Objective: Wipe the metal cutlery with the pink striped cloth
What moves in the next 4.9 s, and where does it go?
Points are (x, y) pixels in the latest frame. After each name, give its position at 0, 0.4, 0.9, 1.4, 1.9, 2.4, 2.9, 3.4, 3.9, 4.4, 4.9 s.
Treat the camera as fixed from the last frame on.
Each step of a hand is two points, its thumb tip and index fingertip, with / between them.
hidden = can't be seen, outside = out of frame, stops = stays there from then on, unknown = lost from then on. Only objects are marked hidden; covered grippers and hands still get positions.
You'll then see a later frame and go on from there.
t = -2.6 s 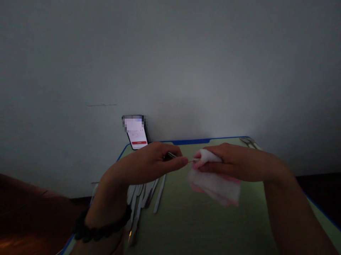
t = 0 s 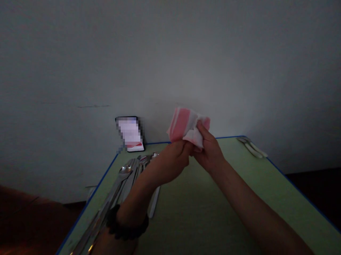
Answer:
pink and white striped cloth: (188, 127) (190, 132) (189, 138) (198, 161) (196, 158) (184, 142) (183, 147) (187, 140) (191, 152) (196, 156) (194, 148)
metal fork with white handle: (189, 141) (190, 144) (191, 147) (186, 158) (184, 153) (177, 142) (176, 144) (175, 138) (176, 147) (179, 150) (177, 141)
left hand: (194, 149)/(195, 158) (194, 156)/(195, 163) (189, 163)/(192, 163) (187, 169)/(185, 179) (187, 160)/(180, 167) (178, 150)/(171, 157) (174, 151)/(167, 156) (177, 144)/(171, 151) (176, 151)/(172, 160) (180, 154)/(172, 164) (175, 147)/(176, 154)
right hand: (200, 121)/(191, 129) (198, 125)/(195, 133) (196, 130)/(200, 140) (196, 151)/(194, 154) (193, 147)/(191, 148) (189, 136)/(186, 134) (187, 139)/(184, 139) (193, 131)/(190, 136) (195, 144)/(192, 149) (196, 147)/(195, 155) (198, 133)/(195, 140)

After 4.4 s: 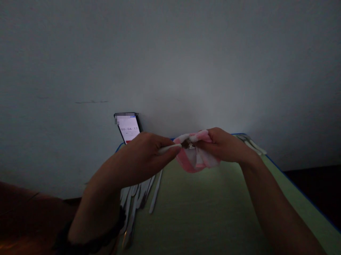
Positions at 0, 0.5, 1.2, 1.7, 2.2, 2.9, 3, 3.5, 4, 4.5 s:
pink and white striped cloth: (196, 152) (194, 144) (207, 166) (202, 147) (196, 163) (206, 177) (206, 177) (192, 165) (196, 141) (199, 140)
metal fork with white handle: (178, 146) (176, 137) (190, 157) (180, 161) (178, 153) (182, 155) (181, 154) (174, 149) (182, 138) (184, 137)
left hand: (179, 150)/(172, 160) (174, 143)/(176, 150) (191, 161)/(183, 173) (182, 161)/(172, 176) (180, 157)/(174, 168) (182, 154)/(165, 171) (179, 150)/(165, 167) (174, 137)/(163, 153) (185, 136)/(176, 142) (186, 142)/(180, 139)
right hand: (195, 144)/(195, 151) (198, 129)/(195, 137) (201, 161)/(200, 159) (201, 150)/(196, 140) (188, 165)/(187, 158) (189, 165)/(193, 169) (189, 163)/(191, 168) (186, 153)/(185, 155) (195, 135)/(190, 132) (205, 131)/(195, 127)

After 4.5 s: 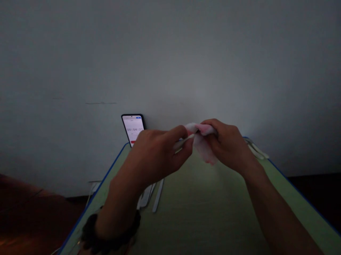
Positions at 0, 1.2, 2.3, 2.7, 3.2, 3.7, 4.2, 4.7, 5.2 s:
pink and white striped cloth: (203, 142) (204, 164) (196, 156) (198, 161) (192, 161) (206, 174) (201, 175) (196, 171) (195, 172)
metal fork with white handle: (189, 138) (179, 154) (167, 157) (174, 158) (179, 151) (186, 151) (186, 151) (184, 149) (184, 149)
left hand: (192, 143)/(185, 140) (179, 158)/(172, 165) (174, 149)/(168, 155) (174, 150)/(178, 146) (180, 149)/(180, 149) (182, 148)/(178, 155) (186, 154)/(178, 168) stops
right hand: (209, 133)/(199, 129) (196, 153)/(196, 157) (198, 142)/(192, 149) (198, 148)/(198, 149) (193, 147)/(189, 150) (192, 160)/(193, 163) (187, 158)/(190, 163) (187, 153)/(190, 160) (186, 154)/(191, 160)

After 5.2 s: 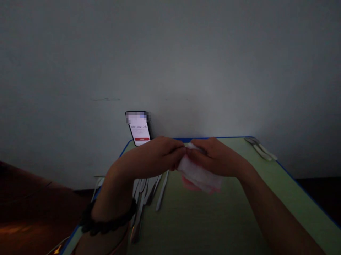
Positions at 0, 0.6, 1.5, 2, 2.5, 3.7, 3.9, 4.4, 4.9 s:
pink and white striped cloth: (198, 171) (198, 174) (196, 172) (198, 177) (195, 181) (200, 176) (200, 172) (216, 177) (203, 170)
metal fork with white handle: (187, 148) (187, 150) (187, 146) (187, 151) (186, 155) (193, 146) (190, 145) (195, 151) (196, 145)
left hand: (187, 152)/(181, 166) (183, 155)/(174, 166) (186, 147)/(181, 154) (185, 151)/(177, 162) (185, 152)/(176, 163) (193, 142)/(181, 154) (189, 138)/(178, 150) (191, 138)/(176, 154) (199, 138)/(190, 153)
right hand: (190, 153)/(195, 159) (188, 155)/(194, 160) (186, 149)/(187, 160) (184, 156)/(183, 164) (182, 160)/(178, 165) (187, 149)/(186, 158) (189, 148)/(191, 160) (197, 159)/(204, 164) (188, 154)/(189, 151)

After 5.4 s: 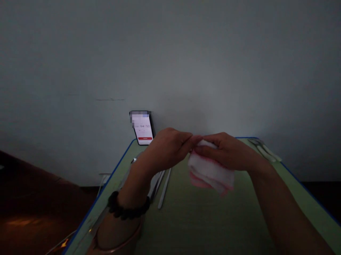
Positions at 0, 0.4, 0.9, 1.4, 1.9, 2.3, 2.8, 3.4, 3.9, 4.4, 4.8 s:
pink and white striped cloth: (210, 169) (215, 163) (208, 174) (221, 182) (220, 187) (218, 191) (222, 184) (217, 192) (221, 188) (221, 178) (221, 178)
metal fork with white handle: (197, 145) (192, 144) (190, 157) (196, 162) (195, 167) (195, 168) (205, 157) (195, 164) (200, 164) (201, 154) (200, 155)
left hand: (199, 141)/(188, 153) (180, 136)/(173, 155) (186, 162)/(185, 164) (185, 165)/(180, 168) (184, 169)/(184, 177) (190, 170)/(185, 178) (165, 154)/(169, 152) (187, 164)/(185, 164) (191, 164)/(192, 163) (192, 154)/(194, 149) (193, 155)/(194, 153)
right hand: (196, 151)/(194, 155) (202, 154)/(204, 155) (193, 166)/(195, 165) (204, 172)/(207, 172) (201, 175)/(205, 176) (200, 178)/(205, 179) (208, 171)/(216, 175) (199, 178)/(205, 180) (206, 176)/(210, 175) (207, 162)/(216, 167) (206, 164)/(216, 168)

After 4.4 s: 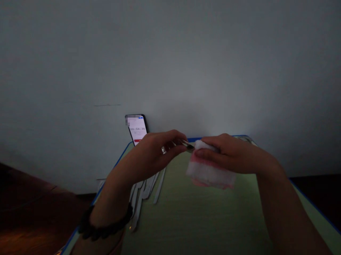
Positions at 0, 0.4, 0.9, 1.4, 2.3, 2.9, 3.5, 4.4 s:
pink and white striped cloth: (209, 169) (209, 169) (209, 172) (208, 174) (213, 168) (203, 161) (196, 165) (191, 154)
metal fork with white handle: (192, 149) (192, 150) (190, 155) (188, 149) (194, 156) (189, 147) (182, 140) (176, 129)
left hand: (184, 149)/(186, 145) (185, 150)/(187, 149) (182, 153)/(186, 157) (185, 156)/(190, 145) (188, 156)/(186, 156) (187, 151)/(182, 164) (173, 133)/(170, 144) (164, 120)/(167, 131)
right hand: (197, 155)/(206, 160) (196, 157)/(206, 161) (195, 161)/(201, 164) (195, 152)/(199, 159) (199, 158)/(204, 159) (193, 153)/(195, 151) (189, 151)/(193, 161) (186, 139)/(192, 148)

